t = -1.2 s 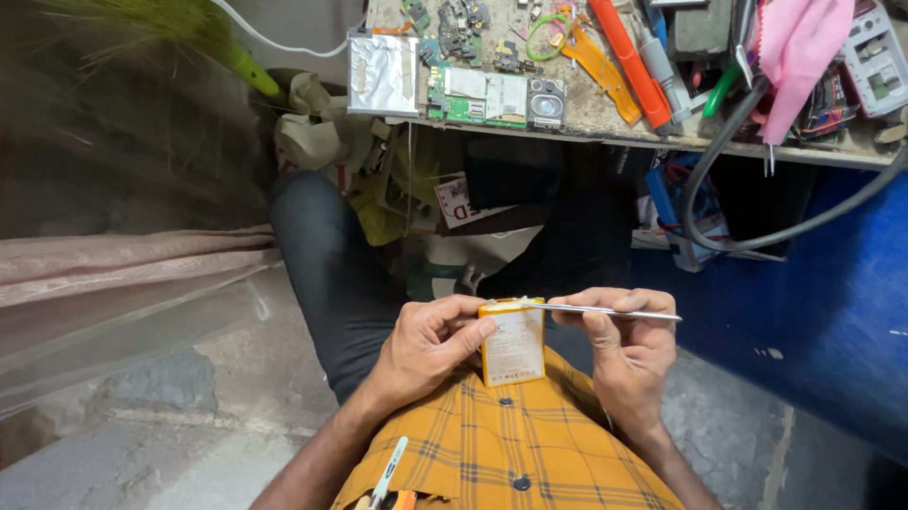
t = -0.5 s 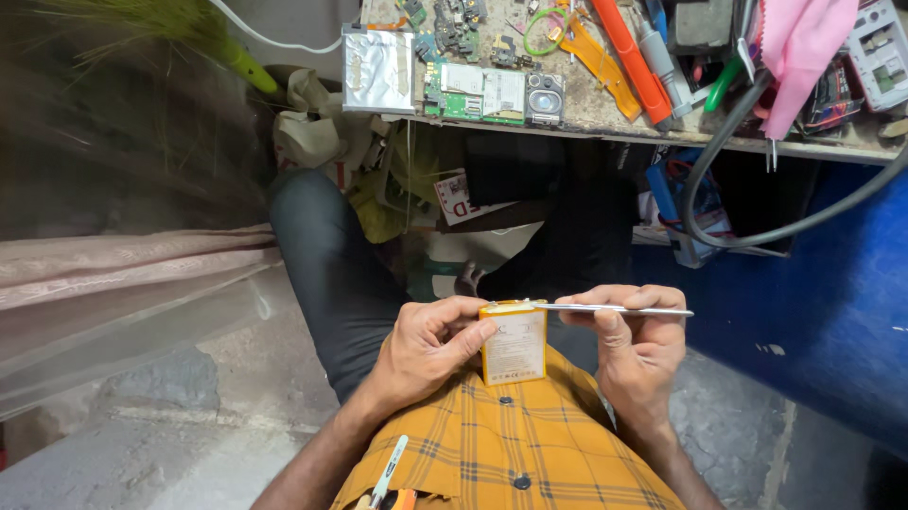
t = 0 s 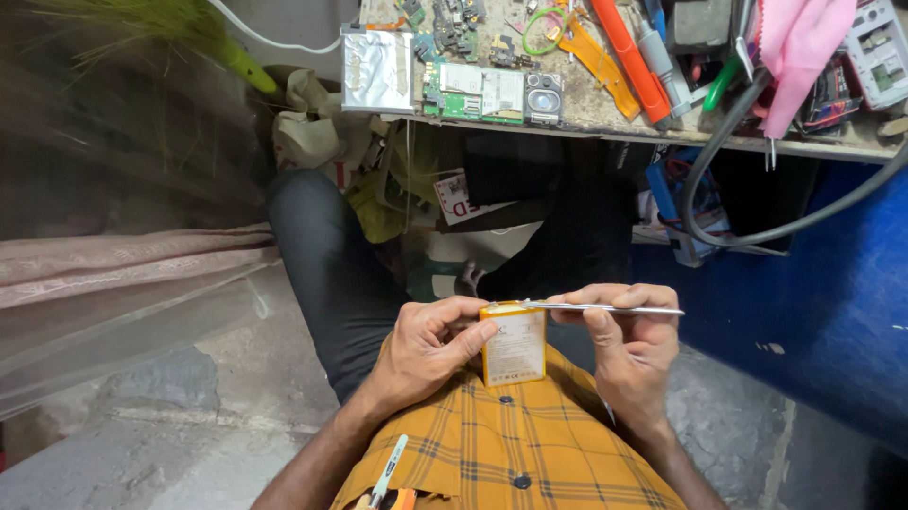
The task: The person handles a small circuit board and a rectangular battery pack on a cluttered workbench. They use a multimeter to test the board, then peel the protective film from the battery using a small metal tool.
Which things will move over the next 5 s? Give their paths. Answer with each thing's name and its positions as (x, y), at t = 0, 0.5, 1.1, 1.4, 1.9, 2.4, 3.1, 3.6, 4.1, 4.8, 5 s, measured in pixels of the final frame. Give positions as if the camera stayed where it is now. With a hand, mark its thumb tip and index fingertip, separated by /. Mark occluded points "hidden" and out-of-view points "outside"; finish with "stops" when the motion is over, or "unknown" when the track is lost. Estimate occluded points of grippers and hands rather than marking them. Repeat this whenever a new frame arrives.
metal tweezers: (606, 309) (579, 270) (562, 290) (561, 292) (553, 297) (556, 299) (554, 301) (558, 303) (556, 306) (561, 302) (568, 289)
left hand: (492, 328)/(501, 313) (496, 328)/(504, 313) (495, 303)/(499, 304) (498, 305)/(502, 306) (504, 318)/(509, 316) (494, 303)/(499, 310) (497, 308)/(498, 315) (495, 315)/(495, 317) stops
right hand: (595, 315)/(617, 296) (570, 290)/(557, 276) (530, 315)/(531, 318) (528, 314)/(530, 319) (524, 314)/(521, 320) (526, 317)/(521, 323) (524, 317)/(519, 323) (525, 321)/(524, 326) (525, 324)/(523, 330) (534, 322)/(525, 323) (547, 307)/(535, 318)

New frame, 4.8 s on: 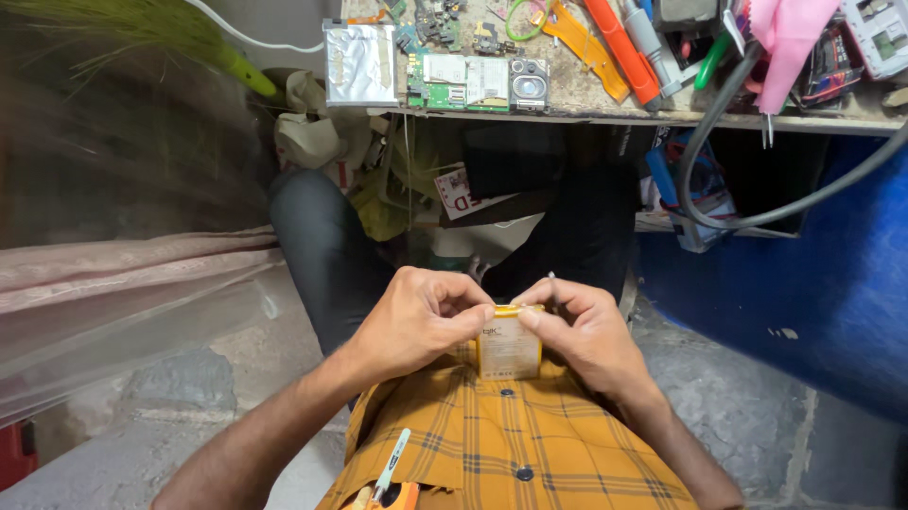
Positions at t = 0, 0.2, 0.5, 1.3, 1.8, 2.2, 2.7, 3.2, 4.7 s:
yellow-edged battery pack: (509, 341) (510, 343) (510, 346) (509, 340) (505, 336) (480, 271) (357, 268) (362, 275) (566, 215)
metal tweezers: (553, 293) (560, 279) (552, 280) (559, 272) (559, 283) (571, 232) (634, 82) (588, 55) (588, 55)
left hand: (489, 312)/(490, 315) (488, 313)/(490, 316) (490, 316)/(492, 317) (490, 309)/(489, 314) (484, 303)/(484, 308) (491, 274)/(491, 248) (362, 261)/(360, 223) (361, 274)/(363, 234) (424, 433)/(452, 329)
right hand: (526, 314)/(518, 315) (539, 299)/(528, 309) (530, 304)/(528, 313) (538, 291)/(526, 300) (535, 304)/(524, 304) (537, 252)/(524, 252) (624, 117)/(645, 64) (617, 36)/(619, 24) (589, 217)/(570, 206)

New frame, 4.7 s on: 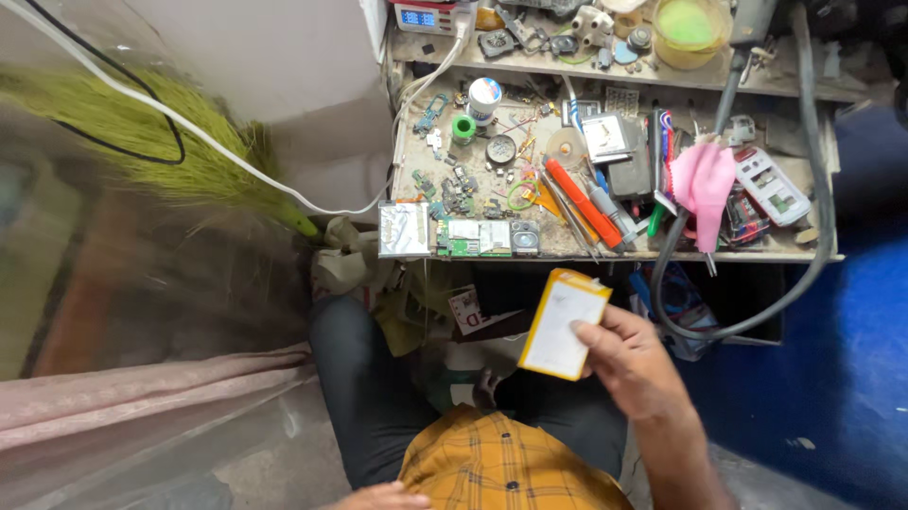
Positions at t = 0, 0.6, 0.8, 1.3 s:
yellow-edged battery pack: (565, 324) (599, 321) (598, 324) (546, 199)
smartphone in orange case: hidden hidden outside (376, 456)
left hand: outside/(479, 423) (374, 416)/(420, 374) (318, 404)/(393, 371) (298, 424)/(389, 392)
right hand: (583, 327)/(567, 317) (618, 327)/(603, 309) (618, 325)/(601, 306) (557, 191)/(556, 170)

